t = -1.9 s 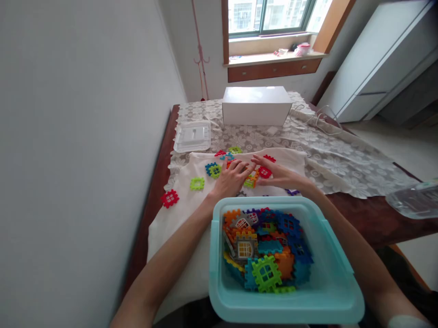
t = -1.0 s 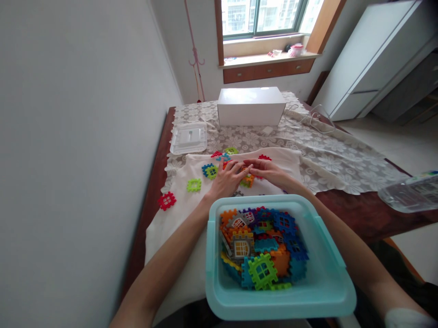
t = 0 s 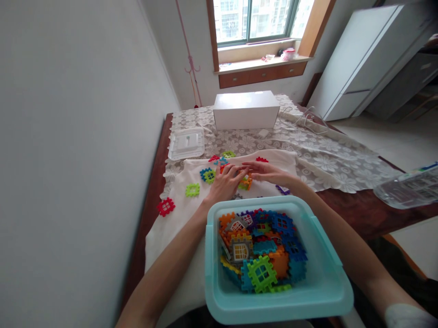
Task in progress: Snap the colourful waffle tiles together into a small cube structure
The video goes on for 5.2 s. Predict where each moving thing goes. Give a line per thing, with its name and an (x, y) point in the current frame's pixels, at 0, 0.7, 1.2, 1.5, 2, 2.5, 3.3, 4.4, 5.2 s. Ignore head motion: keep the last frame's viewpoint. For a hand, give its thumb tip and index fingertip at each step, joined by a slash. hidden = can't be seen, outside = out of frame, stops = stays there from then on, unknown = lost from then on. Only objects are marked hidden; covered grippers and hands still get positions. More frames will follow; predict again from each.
left hand: (239, 180)/(249, 170) (239, 181)/(249, 173) (239, 180)/(249, 171) (239, 181)/(249, 172) (236, 180)/(248, 167) (231, 179)/(242, 164) (236, 177)/(245, 167) (230, 177)/(239, 162) (223, 180)/(230, 160)
right hand: (251, 178)/(239, 167) (250, 182)/(239, 168) (251, 182)/(240, 167) (249, 181)/(238, 169) (249, 180)/(246, 167) (245, 180)/(240, 174) (244, 179)/(239, 175) (246, 180)/(242, 174) (249, 188)/(239, 176)

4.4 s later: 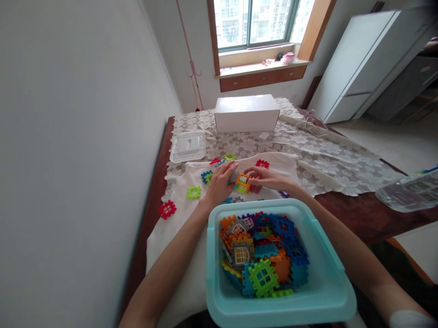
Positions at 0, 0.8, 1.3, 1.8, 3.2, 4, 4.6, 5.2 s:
multicoloured waffle tile structure: (237, 179) (236, 178) (237, 178) (236, 178) (237, 181) (241, 186) (241, 186) (239, 171)
left hand: (230, 180)/(240, 165) (223, 182)/(231, 163) (224, 182)/(231, 165) (223, 182)/(231, 167) (223, 180)/(234, 162) (229, 180)/(241, 165) (234, 182)/(243, 167) (226, 172)/(222, 154)
right hand: (247, 182)/(242, 176) (250, 191)/(240, 178) (249, 191)/(238, 178) (250, 190)/(236, 171) (245, 178)/(239, 175) (241, 180)/(244, 186) (242, 178)/(242, 183) (245, 168)/(244, 170)

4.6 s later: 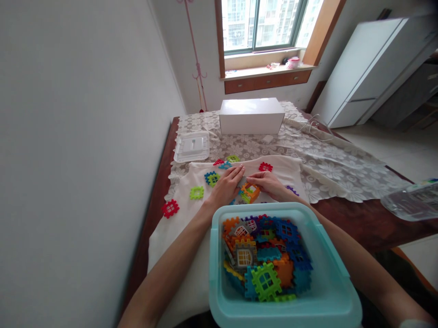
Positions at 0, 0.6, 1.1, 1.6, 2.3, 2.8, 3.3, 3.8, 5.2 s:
multicoloured waffle tile structure: (245, 188) (243, 172) (237, 172) (239, 174) (239, 174) (238, 173) (240, 172) stops
left hand: (238, 183)/(248, 169) (230, 173)/(227, 156) (238, 172)/(228, 157) (243, 177)/(233, 162) (244, 178)/(234, 163) (243, 178)/(234, 162) (246, 182)/(234, 165) (245, 180)/(235, 176) (245, 182)/(235, 166)
right hand: (247, 180)/(246, 185) (250, 170)/(248, 172) (244, 180)/(244, 178) (243, 183)/(242, 182) (243, 185)/(240, 183) (243, 184)/(239, 183) (242, 185)/(239, 184) (244, 180)/(245, 181) (247, 181)/(246, 173)

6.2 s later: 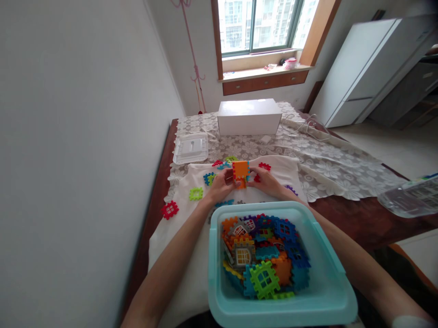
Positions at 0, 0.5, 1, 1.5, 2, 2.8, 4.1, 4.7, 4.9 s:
red waffle tile: (257, 179) (263, 179) (258, 172) (256, 185) (253, 179) (250, 180) (245, 179) (243, 181) (241, 184)
right hand: (246, 183)/(242, 169) (259, 183)/(256, 178) (255, 174)/(256, 177) (259, 191)/(250, 182) (255, 181)/(254, 179) (252, 181)/(252, 180) (249, 178)/(250, 175) (246, 182)/(243, 166) (245, 185)/(240, 168)

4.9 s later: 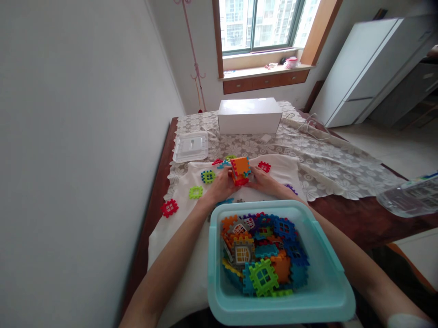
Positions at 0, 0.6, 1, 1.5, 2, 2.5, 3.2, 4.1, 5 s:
red waffle tile: (264, 167) (264, 167) (264, 167) (264, 167) (265, 166) (257, 174) (256, 179) (244, 180) (243, 179)
right hand: (244, 183)/(240, 167) (244, 186)/(239, 173) (245, 185)/(240, 174) (253, 178)/(246, 166) (262, 168)/(258, 165) (257, 173)/(256, 170) (255, 180)/(251, 179) (247, 182)/(246, 181) (246, 181)/(249, 179)

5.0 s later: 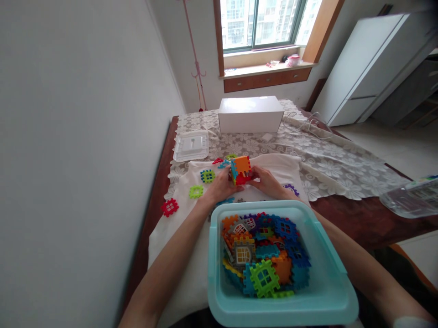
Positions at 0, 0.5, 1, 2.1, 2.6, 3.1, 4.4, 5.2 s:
left hand: (244, 189)/(236, 169) (245, 187)/(237, 172) (245, 185)/(237, 176) (241, 187)/(237, 172) (243, 185)/(238, 170) (242, 188)/(239, 173) (243, 175)/(237, 159) (245, 183)/(238, 160)
right hand: (247, 181)/(250, 179) (246, 180)/(248, 180) (246, 180)/(245, 171) (243, 185)/(240, 173) stops

